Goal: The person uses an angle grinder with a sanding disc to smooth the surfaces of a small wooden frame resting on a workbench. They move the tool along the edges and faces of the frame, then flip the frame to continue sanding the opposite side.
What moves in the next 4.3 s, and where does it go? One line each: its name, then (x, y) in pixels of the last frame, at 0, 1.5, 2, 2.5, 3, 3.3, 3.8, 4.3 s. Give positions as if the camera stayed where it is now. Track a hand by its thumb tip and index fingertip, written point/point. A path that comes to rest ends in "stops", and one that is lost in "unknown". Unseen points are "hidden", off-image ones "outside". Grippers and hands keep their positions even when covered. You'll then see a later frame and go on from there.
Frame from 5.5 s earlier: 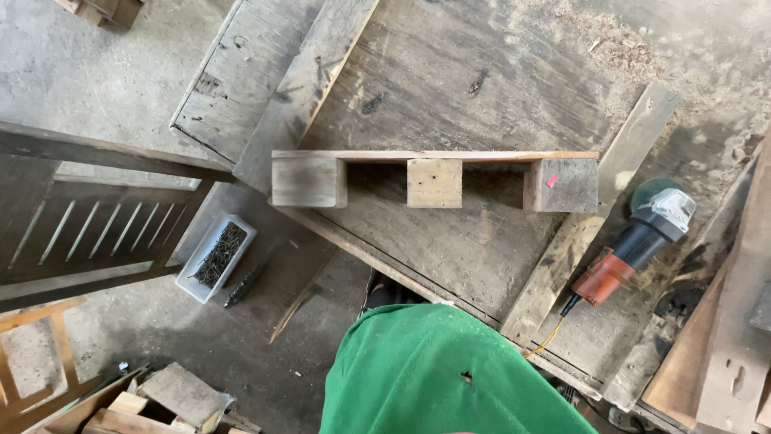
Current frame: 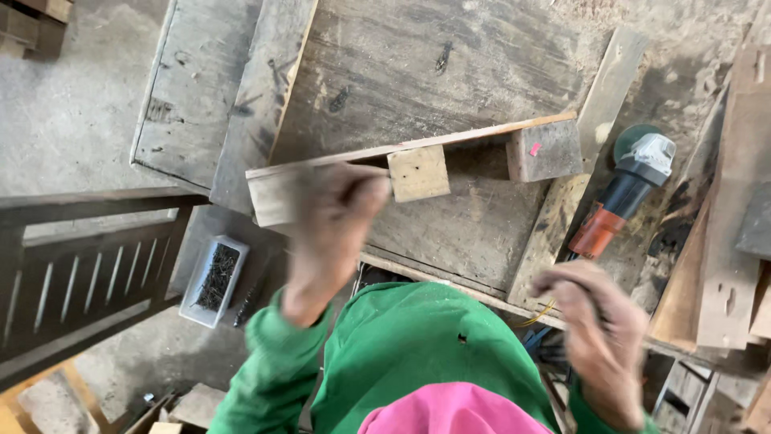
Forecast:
angle grinder with green sanding disc: (623, 197) (554, 200) (393, 166) (321, 222) (330, 207) (370, 199) (435, 223) (441, 210)

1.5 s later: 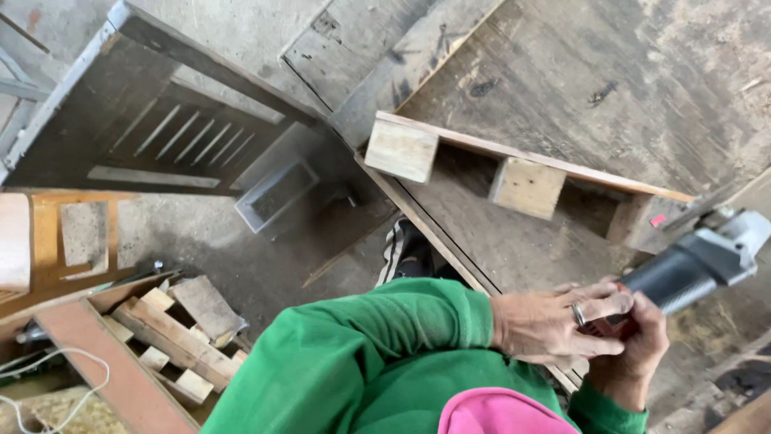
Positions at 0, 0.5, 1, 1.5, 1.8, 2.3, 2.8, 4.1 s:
angle grinder with green sanding disc: (670, 277) (520, 173) (416, 196) (431, 185) (473, 194) (526, 245) (538, 235) (575, 244)
left hand: (563, 362)/(616, 344) (455, 265)/(467, 223) (427, 210)/(436, 209) (445, 203)/(453, 204) (490, 214)/(495, 218) (550, 262)/(551, 259) (563, 262)/(563, 259) (603, 264)/(600, 263)
right hand: (645, 301)/(617, 291) (480, 198)/(502, 194) (398, 240)/(441, 209) (414, 228)/(456, 190) (451, 235)/(492, 200) (505, 281)/(546, 251) (526, 287)/(557, 254) (560, 285)/(578, 245)

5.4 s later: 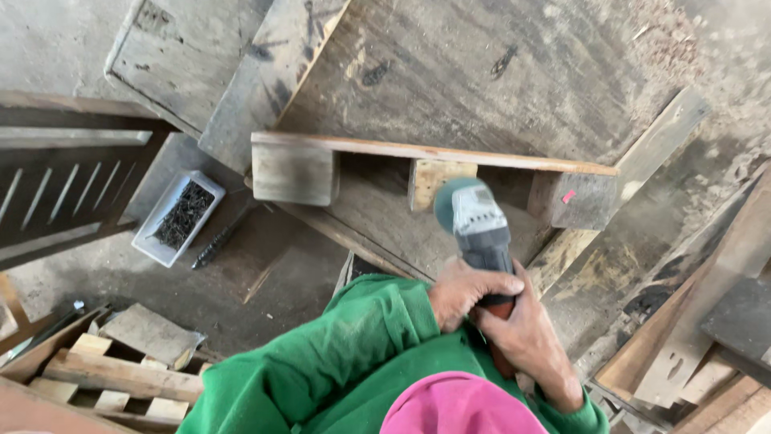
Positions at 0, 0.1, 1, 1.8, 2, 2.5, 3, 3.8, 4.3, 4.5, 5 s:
angle grinder with green sanding disc: (488, 256) (485, 252) (481, 270) (500, 290) (500, 260) (479, 235) (509, 228) (585, 242) (619, 235) (604, 231) (587, 230)
left hand: (512, 283)/(512, 274) (510, 286)/(511, 278) (508, 309)/(507, 296) (525, 304)/(525, 291) (525, 300)/(524, 289) (507, 261)/(508, 247) (535, 254)/(534, 241) (615, 271)/(608, 258) (643, 263)/(634, 251) (632, 259)/(624, 244) (613, 259)/(607, 243)
right hand: (474, 310)/(498, 257) (476, 311)/(494, 261) (478, 335)/(491, 277) (485, 332)/(510, 276) (490, 322)/(513, 270) (479, 293)/(505, 226) (499, 283)/(529, 220) (569, 288)/(608, 239) (598, 276)/(618, 234) (581, 274)/(607, 231) (565, 274)/(587, 224)

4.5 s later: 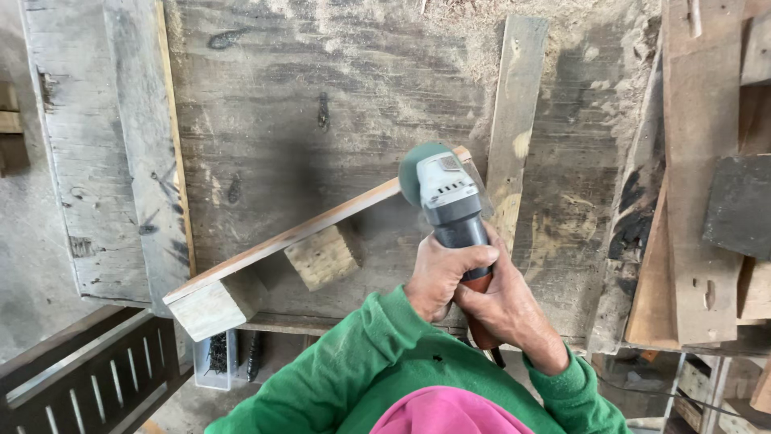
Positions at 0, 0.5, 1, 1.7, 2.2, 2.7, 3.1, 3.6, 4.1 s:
angle grinder with green sanding disc: (461, 231) (439, 241) (418, 250) (371, 319) (333, 357) (363, 353) (384, 352) (337, 362) (314, 340)
left hand: (489, 254)/(485, 236) (466, 264)/(463, 245) (445, 270)/(442, 250) (391, 342)/(393, 320) (356, 381)/(356, 354) (383, 380)/(383, 350) (403, 381)/(405, 354) (352, 383)/(353, 357) (333, 370)/(336, 350)
right hand: (454, 287)/(480, 221) (429, 298)/(450, 227) (420, 303)/(432, 235) (381, 370)/(382, 302) (353, 404)/(352, 334) (380, 400)/(382, 328) (392, 401)/(404, 329) (355, 410)/(358, 333) (336, 395)/(341, 319)

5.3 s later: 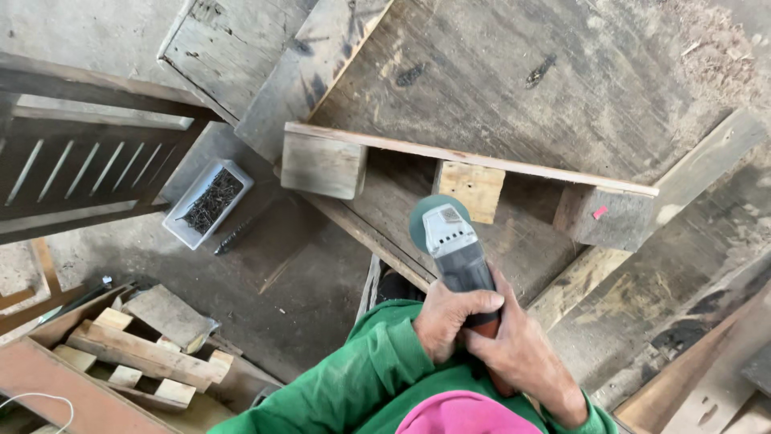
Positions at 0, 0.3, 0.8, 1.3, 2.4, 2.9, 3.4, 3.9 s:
angle grinder with green sanding disc: (465, 271) (478, 249) (489, 258) (508, 268) (490, 276) (570, 295) (629, 287) (644, 251)
left hand: (493, 288)/(493, 267) (505, 277)/(505, 259) (519, 281)/(518, 267) (532, 311)/(531, 292) (518, 310)/(517, 289) (593, 332)/(592, 312) (659, 325)/(656, 306) (678, 283)/(669, 269)
right hand: (463, 321)/(490, 244) (471, 305)/(504, 238) (482, 310)/(517, 241) (495, 334)/(532, 271) (481, 331)/(518, 267) (548, 345)/(596, 293) (602, 330)/(648, 288) (622, 299)/(665, 255)

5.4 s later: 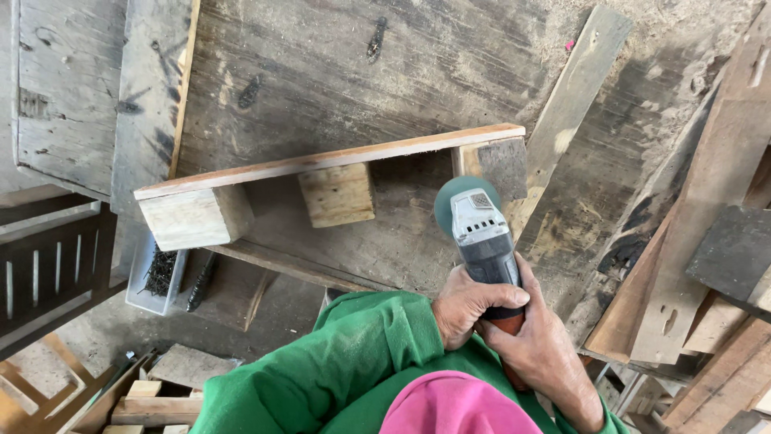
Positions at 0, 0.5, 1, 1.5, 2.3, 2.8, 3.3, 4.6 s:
angle grinder with green sanding disc: (493, 264) (512, 277) (546, 270) (496, 282) (544, 260) (541, 209) (544, 251) (535, 244)
left hand: (518, 296)/(518, 277) (537, 312)/(536, 284) (570, 306)/(570, 284) (521, 316)/(520, 291) (572, 292)/(568, 268) (571, 238)/(567, 225) (573, 277)/(570, 258) (562, 271)/(560, 247)
right hand: (479, 317)/(522, 249) (492, 326)/(541, 264) (522, 320)/(574, 265) (483, 332)/(524, 265) (521, 311)/(571, 259) (524, 265)/(568, 206) (524, 299)/(570, 238) (517, 296)/(565, 234)

